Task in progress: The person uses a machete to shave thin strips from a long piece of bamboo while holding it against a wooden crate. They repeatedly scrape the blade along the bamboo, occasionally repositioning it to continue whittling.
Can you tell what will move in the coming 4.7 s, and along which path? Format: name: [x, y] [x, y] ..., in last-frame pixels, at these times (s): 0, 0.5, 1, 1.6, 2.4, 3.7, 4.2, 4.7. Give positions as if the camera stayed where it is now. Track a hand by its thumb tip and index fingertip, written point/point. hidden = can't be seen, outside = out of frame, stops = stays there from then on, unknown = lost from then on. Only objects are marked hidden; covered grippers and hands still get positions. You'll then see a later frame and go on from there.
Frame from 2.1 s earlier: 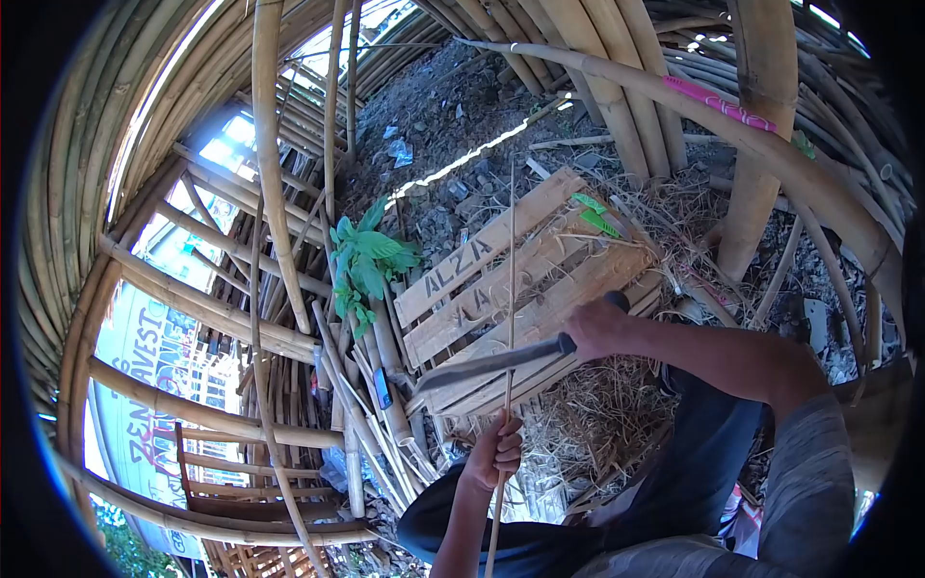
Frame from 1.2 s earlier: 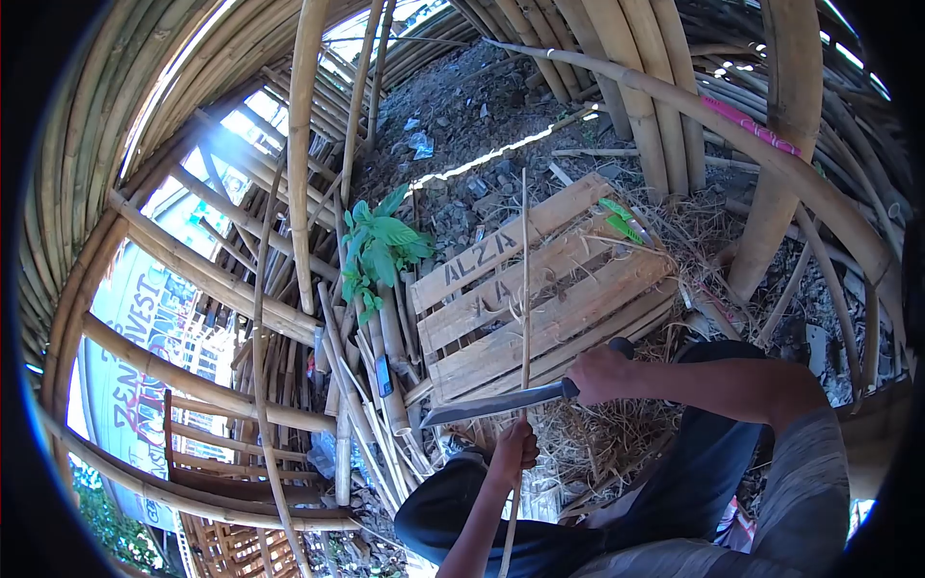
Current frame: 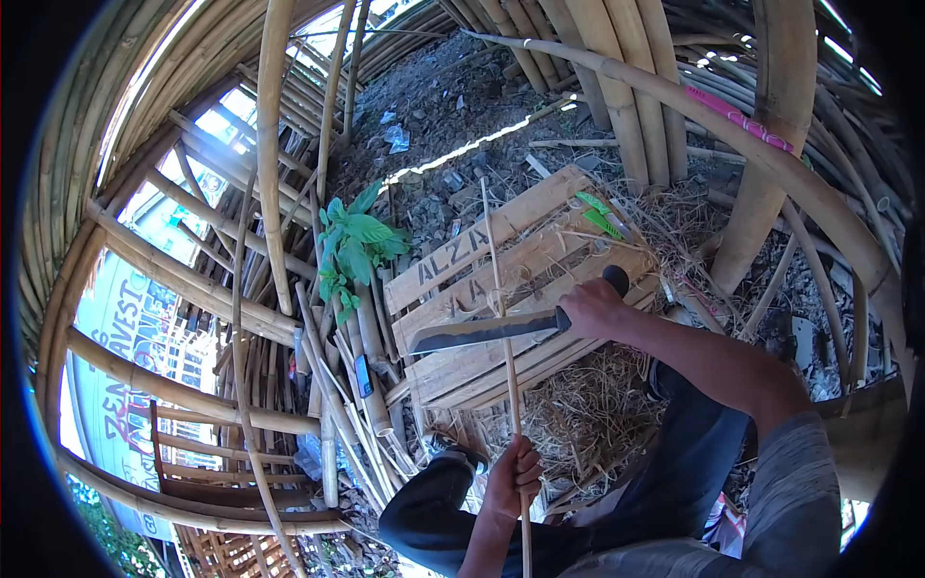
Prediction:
machete with black handle: [520, 324] [511, 371] [520, 341] [513, 335] [559, 251] [518, 334] [510, 349] [505, 354]
long thin bamboo strip: [512, 376] [501, 380] [510, 379] [501, 377] [477, 392] [497, 390] [488, 394] [488, 400]
left hand: [514, 438]/[517, 457] [507, 451]/[508, 471] [507, 456]/[510, 478] [498, 450]/[504, 467] [481, 473]/[484, 490] [507, 476]/[509, 497] [490, 459]/[494, 481] [494, 471]/[495, 495]
right hand: [576, 322]/[577, 313] [567, 368]/[569, 352] [581, 352]/[584, 335] [571, 332]/[568, 320] [592, 289]/[609, 285] [565, 332]/[567, 323] [561, 369]/[570, 352] [555, 358]/[564, 341]

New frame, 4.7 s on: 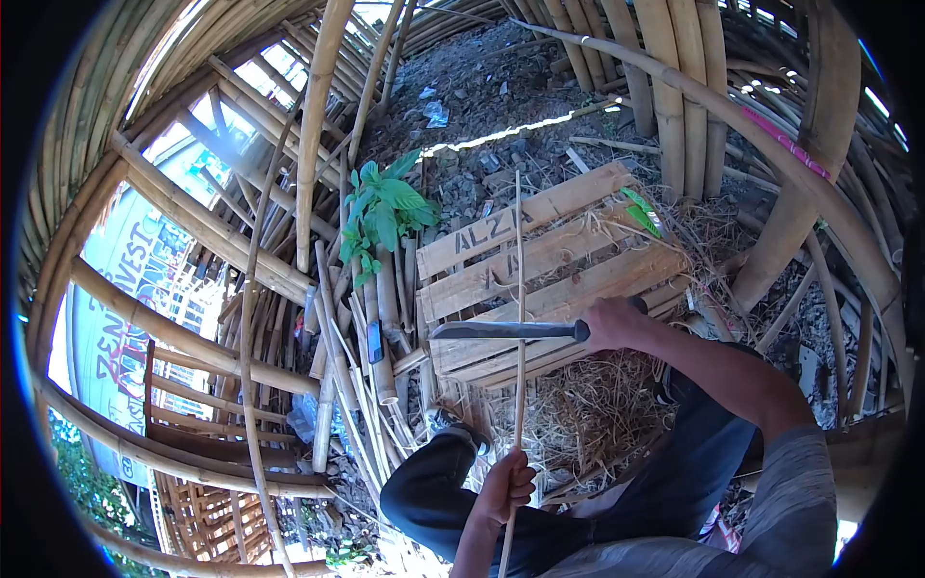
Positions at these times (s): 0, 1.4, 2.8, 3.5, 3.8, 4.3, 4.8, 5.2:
machete with black handle: [538, 331] [535, 329] [556, 301] [560, 306] [547, 329] stops
left hand: [515, 447]/[513, 471] [521, 448]/[521, 472] [507, 422]/[490, 416] [540, 450]/[550, 453] [523, 438]/[529, 456] [517, 447]/[516, 472] stops
right hand: [587, 341]/[597, 326] [589, 339]/[594, 326] [605, 313]/[608, 305] [609, 318]/[610, 309] [595, 345]/[601, 331] [597, 330]/[603, 321] [601, 347]/[605, 340] [599, 327]/[598, 319]

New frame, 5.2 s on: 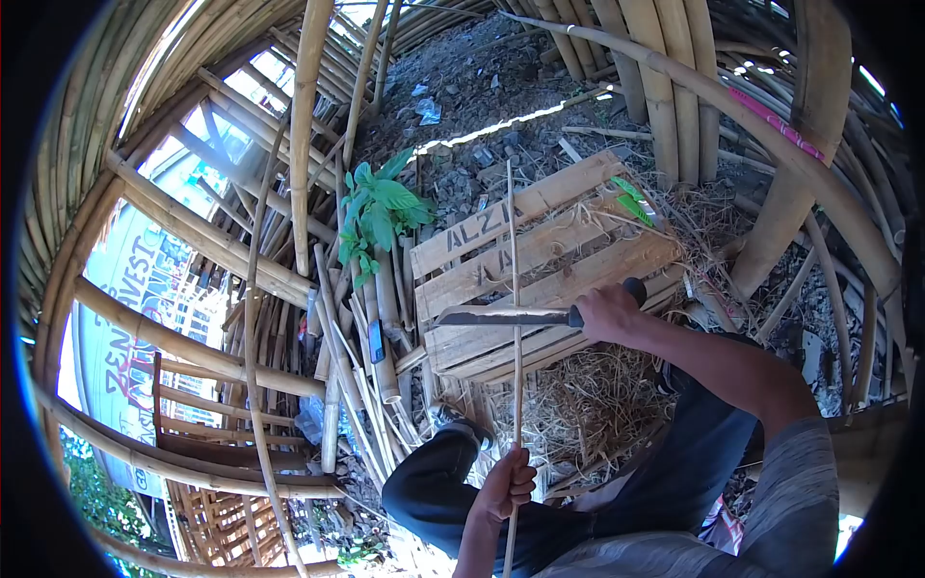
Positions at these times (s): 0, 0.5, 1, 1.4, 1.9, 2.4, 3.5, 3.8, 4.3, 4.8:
machete with black handle: [539, 316] [525, 362] [541, 320] [543, 299] [519, 378] [546, 296] [545, 288] [532, 353] [529, 348] [527, 363]
right hand: [592, 320]/[591, 312] [582, 367]/[588, 350] [597, 339]/[601, 330] [594, 307]/[597, 298] [578, 373]/[580, 359] [597, 303]/[597, 291] [595, 300]/[598, 287] [592, 354]/[592, 343] [584, 350]/[584, 339] [590, 360]/[592, 348]

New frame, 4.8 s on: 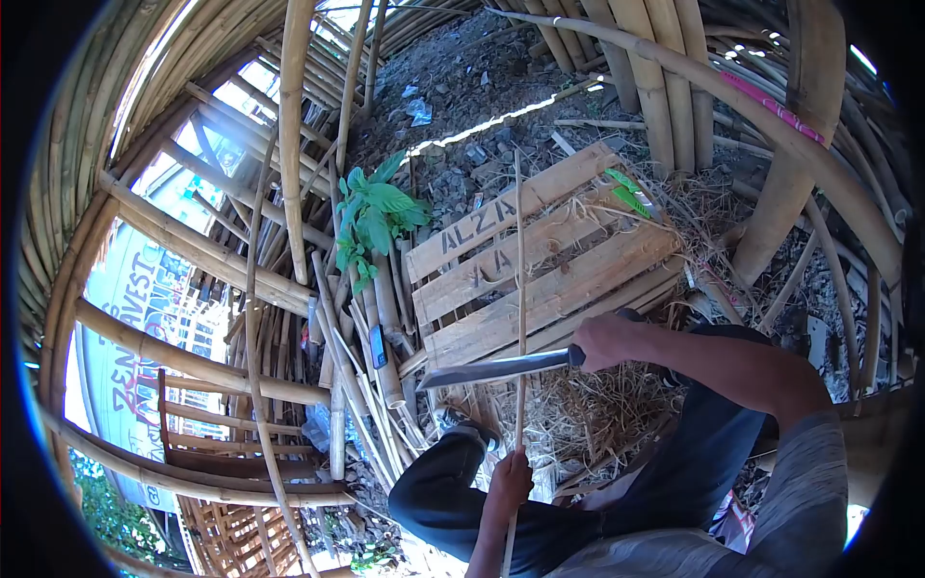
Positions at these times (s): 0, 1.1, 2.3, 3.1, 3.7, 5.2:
machete with black handle: [528, 364] [560, 255] [534, 326] [530, 378] [529, 299] [544, 297]
long thin bamboo strip: [522, 363] [538, 379] [517, 373] [521, 371] [529, 365] [544, 361]
left hand: [521, 449]/[528, 468] [525, 473]/[524, 494] [509, 453]/[511, 478] [517, 448]/[518, 472] [529, 437]/[530, 461] [541, 436]/[542, 461]
right hand: [591, 358]/[594, 346] [605, 282]/[617, 271] [576, 351]/[595, 331] [567, 389]/[595, 360] [557, 319]/[567, 288] [583, 230]/[587, 215]

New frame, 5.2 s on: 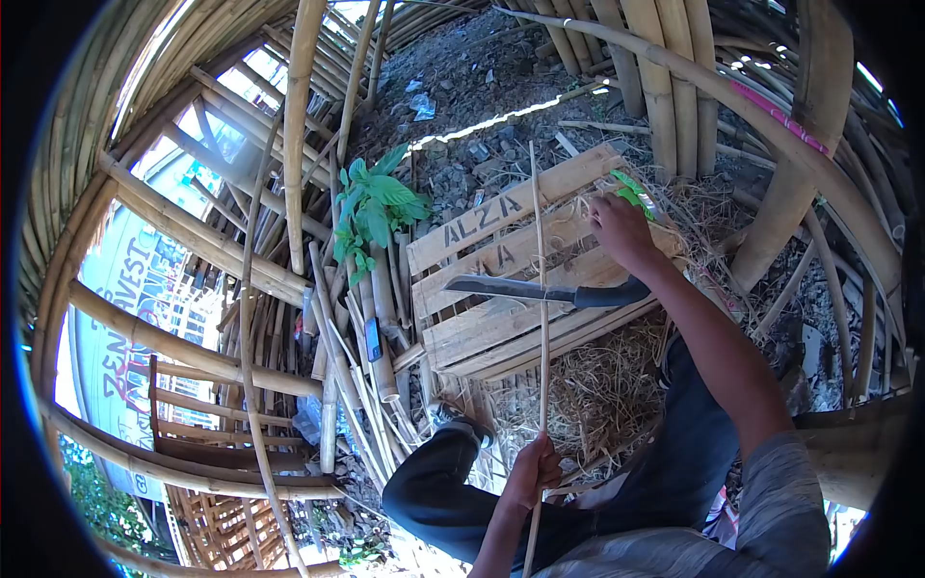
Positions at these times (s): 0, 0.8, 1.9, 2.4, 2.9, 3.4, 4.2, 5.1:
machete with black handle: [548, 293] [520, 314] [548, 299] [552, 300] [550, 299] [547, 300] [539, 310] [536, 311]
long thin bamboo strip: [545, 357] [526, 359] [545, 348] [545, 348] [545, 348] [545, 348] [528, 356] [529, 356]
left hand: [541, 432]/[541, 457] [522, 417]/[524, 441] [532, 424]/[559, 442] [519, 385]/[504, 376] [508, 355]/[499, 352] [540, 376]/[554, 382] [524, 373]/[525, 398] [525, 393]/[524, 419]
right hand: [589, 228]/[593, 213] [579, 331]/[583, 313] [596, 319]/[595, 299] [599, 323]/[601, 307] [601, 324]/[604, 309] [601, 325]/[605, 310] [593, 321]/[601, 304] [588, 311]/[595, 298]

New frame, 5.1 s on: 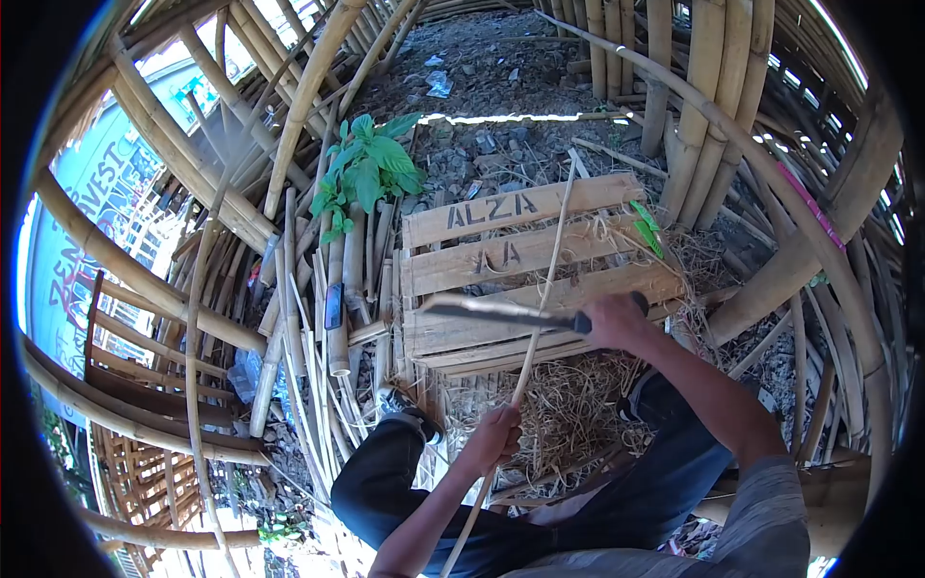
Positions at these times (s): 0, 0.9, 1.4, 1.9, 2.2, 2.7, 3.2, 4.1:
machete with black handle: [535, 318] [517, 355] [518, 344] [516, 319] [512, 323] [512, 332] [503, 350] [515, 347]
long thin bamboo strip: [528, 364] [515, 355] [518, 359] [516, 355] [514, 354] [512, 354] [511, 364] [507, 362]
left hand: [515, 401]/[510, 428] [506, 382]/[504, 408] [508, 389]/[503, 418] [504, 398]/[505, 427] [506, 394]/[513, 415] [504, 389]/[518, 394] [504, 386]/[518, 405] [484, 402]/[455, 384]
right hand: [588, 330]/[596, 319] [576, 372]/[585, 356] [579, 361]/[585, 347] [573, 349]/[579, 332] [568, 356]/[576, 340] [556, 364]/[578, 345] [544, 378]/[575, 361] [552, 372]/[582, 360]

